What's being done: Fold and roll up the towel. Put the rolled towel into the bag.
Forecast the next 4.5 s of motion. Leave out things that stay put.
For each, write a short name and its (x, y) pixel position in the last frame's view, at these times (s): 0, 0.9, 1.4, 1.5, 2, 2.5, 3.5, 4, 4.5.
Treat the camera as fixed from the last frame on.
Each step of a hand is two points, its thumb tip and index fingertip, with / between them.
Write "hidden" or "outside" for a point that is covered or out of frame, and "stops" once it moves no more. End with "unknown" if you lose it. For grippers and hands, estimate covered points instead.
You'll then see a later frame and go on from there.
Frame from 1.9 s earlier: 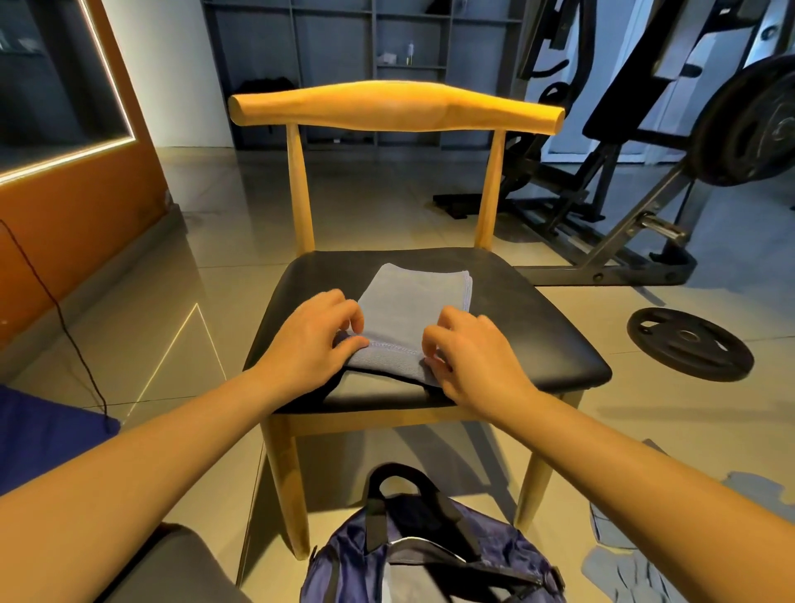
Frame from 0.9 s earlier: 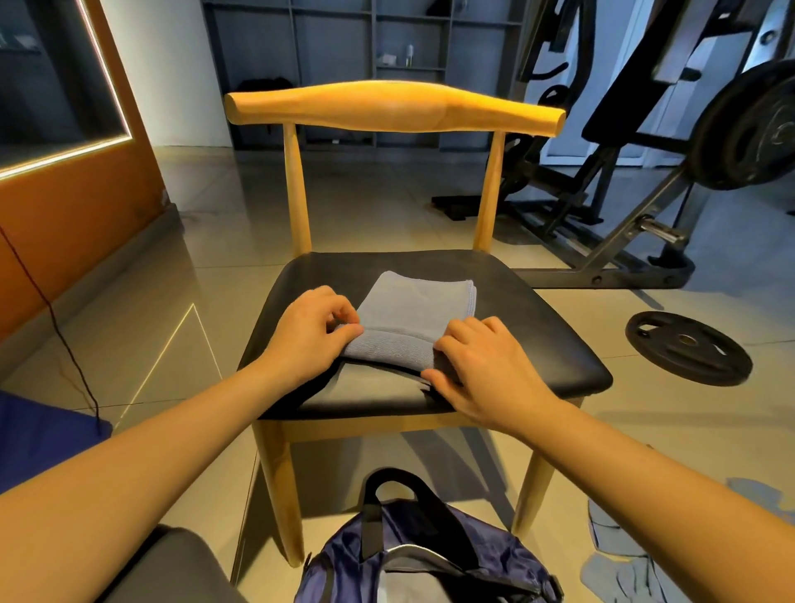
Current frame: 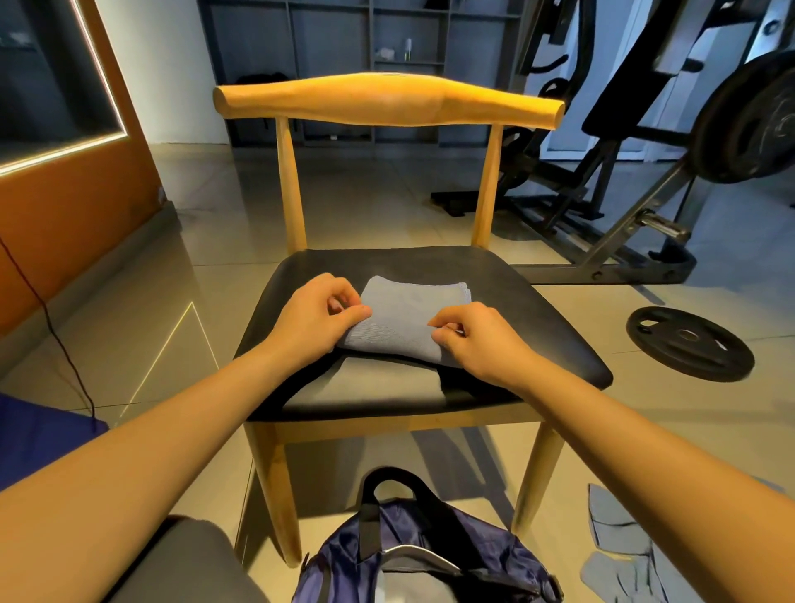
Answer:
blue-grey towel: (405, 320) (407, 310) (413, 314) (412, 311) (411, 303) (411, 310) (441, 418) (457, 572) outside
navy duffel bag: (422, 563) (422, 563) (422, 563) (422, 563) (422, 563) (422, 563) (422, 563) (422, 563) outside
left hand: (370, 306)/(360, 311) (385, 303)/(392, 296) (390, 306)/(394, 300) (386, 295)/(390, 301) (392, 282)/(399, 293) (404, 282)/(378, 299) (439, 331)/(410, 356) (440, 464)/(422, 480) (414, 556)/(399, 536)
right hand: (435, 327)/(428, 327) (426, 321)/(424, 301) (438, 297)/(438, 296) (435, 308)/(436, 294) (424, 302)/(425, 286) (430, 294)/(434, 313) (417, 406)/(413, 390) (438, 539)/(418, 524) outside

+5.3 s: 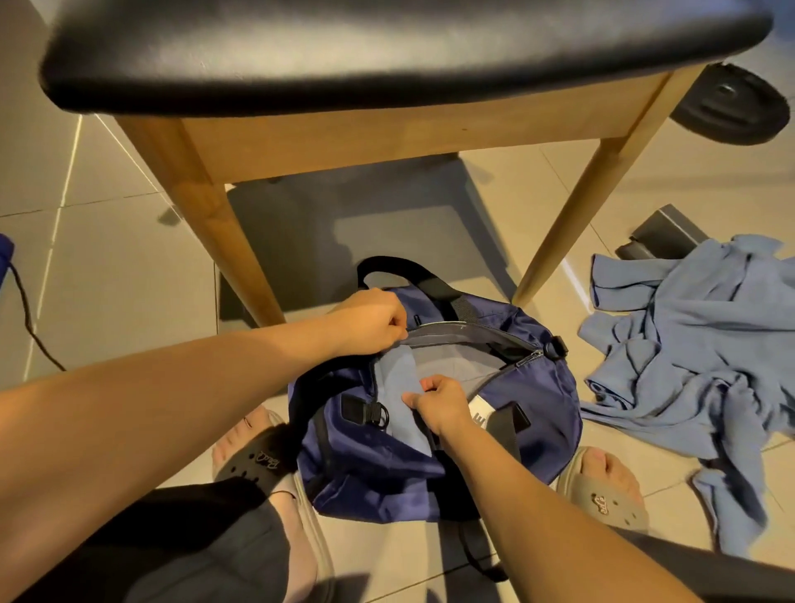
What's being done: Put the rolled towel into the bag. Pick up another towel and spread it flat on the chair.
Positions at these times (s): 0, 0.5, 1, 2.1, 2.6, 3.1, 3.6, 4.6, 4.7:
blue-grey towel: (400, 395) (412, 420) (426, 421) (416, 430) (416, 430) (416, 430) hidden hidden hidden
blue-grey towel: (665, 398) (665, 398) (665, 398) (682, 391) (705, 401) (793, 366) outside outside outside
navy duffel bag: (432, 410) (437, 414) (436, 406) (450, 271) stops
left hand: (399, 331)/(383, 340) (415, 402)/(393, 372) (425, 427)/(401, 385) (602, 336)/(585, 328) (655, 416)/(628, 403) (775, 352)/(758, 340) outside outside outside
right hand: (402, 398)/(415, 397) (433, 401)/(442, 409) (474, 407)/(468, 398) (674, 345)/(674, 349) (740, 394)/(752, 405) outside outside outside outside

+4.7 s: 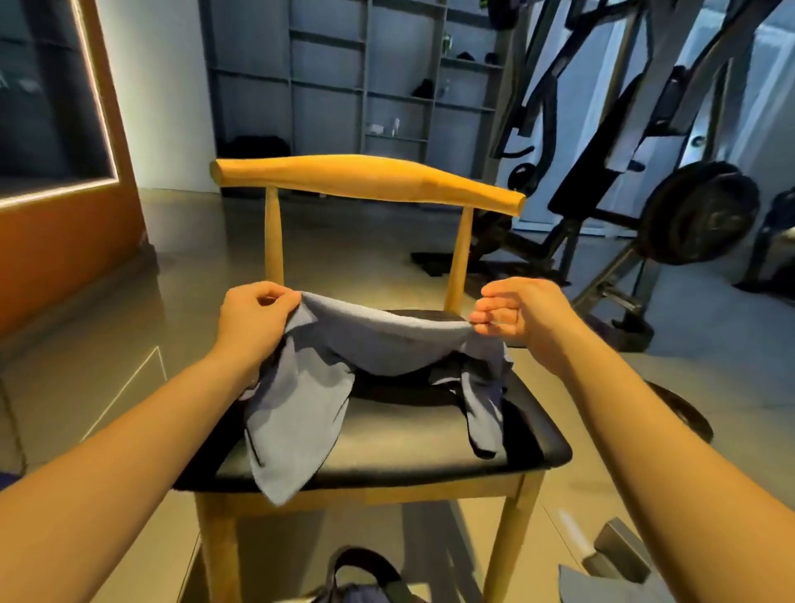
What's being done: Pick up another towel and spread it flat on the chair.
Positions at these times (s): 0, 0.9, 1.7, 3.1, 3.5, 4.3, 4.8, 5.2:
blue-grey towel: (373, 348) (400, 367) (404, 364) (411, 382) (410, 361) (401, 406) (392, 419) (393, 421)
left hand: (294, 290)/(298, 295) (276, 395)/(263, 379) (264, 233)/(272, 238) (378, 336)/(380, 352) (364, 299)/(368, 316) (372, 297)/(367, 317) (363, 300)/(365, 318) (381, 290)/(381, 316)
right hand: (493, 296)/(479, 305) (521, 294)/(509, 304) (546, 266)/(538, 261) (470, 308)/(461, 333) (486, 273)/(477, 288) (456, 284)/(451, 296) (442, 289)/(431, 286) (438, 288)/(423, 300)

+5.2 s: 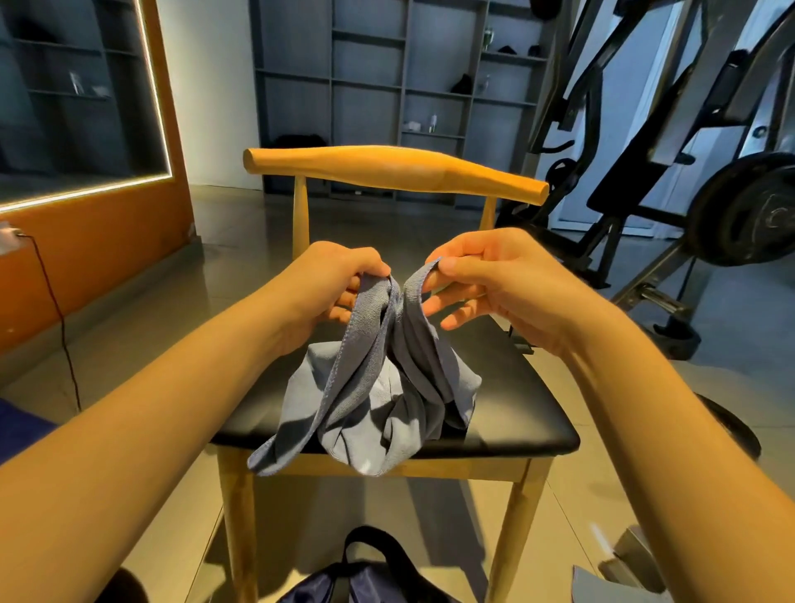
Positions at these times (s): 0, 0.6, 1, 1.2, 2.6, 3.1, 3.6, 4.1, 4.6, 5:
blue-grey towel: (383, 379) (389, 382) (390, 380) (390, 382) (453, 363) (456, 355) (481, 359) (418, 321) (435, 356) (430, 355)
left hand: (387, 267)/(387, 291) (410, 281)/(414, 296) (405, 282)/(414, 298) (404, 286)/(411, 303) (463, 413)/(477, 421) (493, 415)/(475, 398) (457, 386)/(452, 386) (336, 287)/(340, 301) (364, 357)/(348, 360) (339, 338)/(336, 343)
right hand: (439, 265)/(425, 277) (422, 278)/(425, 285) (412, 280)/(421, 277) (411, 284)/(415, 286) (550, 321)/(536, 321) (551, 314)/(535, 315) (560, 310)/(551, 310) (540, 275)/(530, 274) (545, 290)/(538, 284) (551, 296)/(544, 289)

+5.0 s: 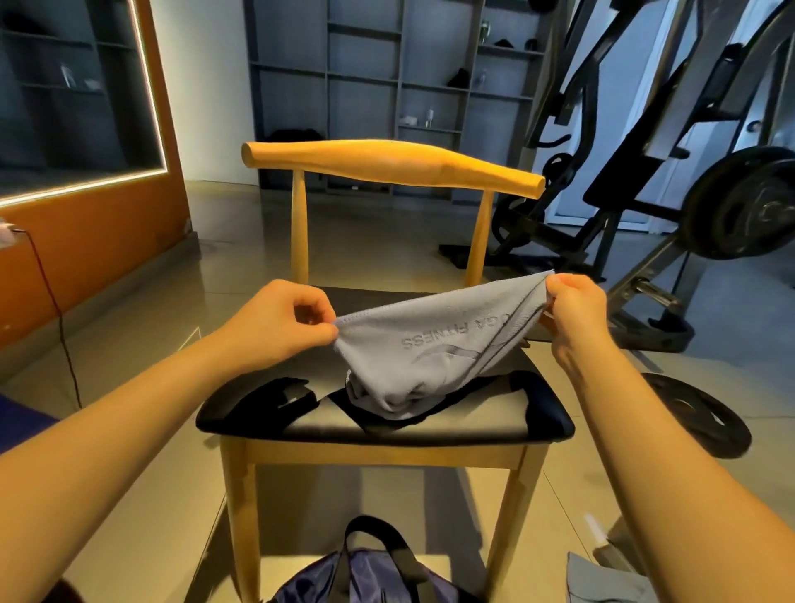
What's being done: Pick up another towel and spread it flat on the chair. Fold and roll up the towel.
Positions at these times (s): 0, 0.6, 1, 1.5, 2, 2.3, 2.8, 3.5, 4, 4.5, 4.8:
blue-grey towel: (429, 346) (388, 283) (388, 270) (394, 274) (374, 245) (382, 259) (356, 371) (377, 383) (389, 390) (379, 390) (377, 395)
left hand: (339, 329)/(337, 334) (251, 173)/(245, 179) (221, 147)/(227, 137) (214, 132)/(221, 122) (249, 113)/(260, 102) (253, 212)/(264, 216) (246, 419)/(249, 427) (353, 376)/(345, 376) (453, 331)/(422, 336) (398, 339)/(386, 351) (394, 340)/(384, 348)
right hand: (547, 288)/(540, 281) (531, 157)/(518, 157) (553, 114)/(539, 113) (557, 106)/(539, 112) (528, 150)/(519, 147) (508, 250)/(500, 252) (481, 417)/(471, 426) (479, 366)/(476, 373) (454, 365)/(462, 374) (436, 344)/(448, 347) (431, 343)/(434, 346)

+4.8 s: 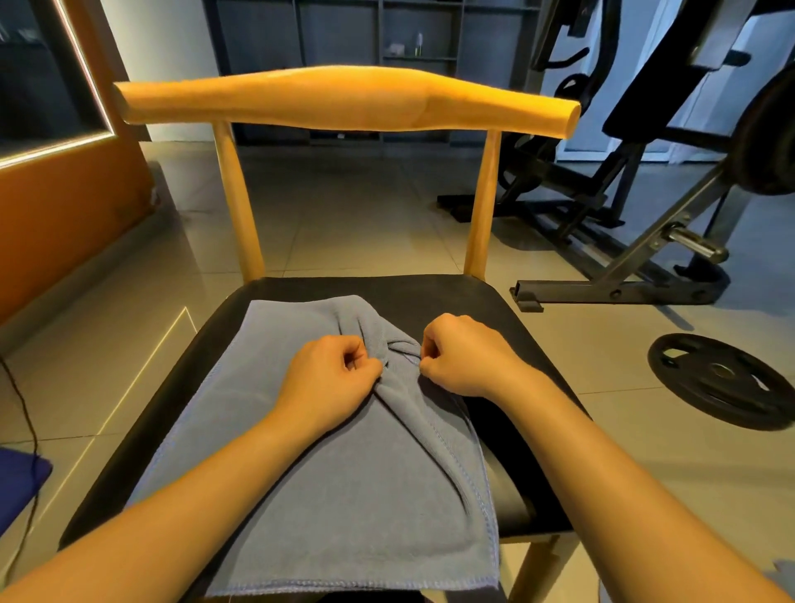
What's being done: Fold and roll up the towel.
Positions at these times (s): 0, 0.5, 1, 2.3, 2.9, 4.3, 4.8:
blue-grey towel: (348, 448) (348, 445) (348, 439) (351, 446) (355, 446) (346, 367) (324, 393)
left hand: (369, 362)/(355, 378) (374, 348)/(357, 345) (381, 348)/(366, 346) (368, 346)/(376, 332) (388, 353)/(369, 321) (239, 242)/(242, 243) (182, 308)/(192, 306)
right hand: (422, 361)/(426, 365) (420, 348)/(435, 347) (479, 318)/(483, 330) (420, 296)/(437, 307) (435, 315)/(452, 316) (454, 240)/(454, 238) (490, 304)/(477, 297)

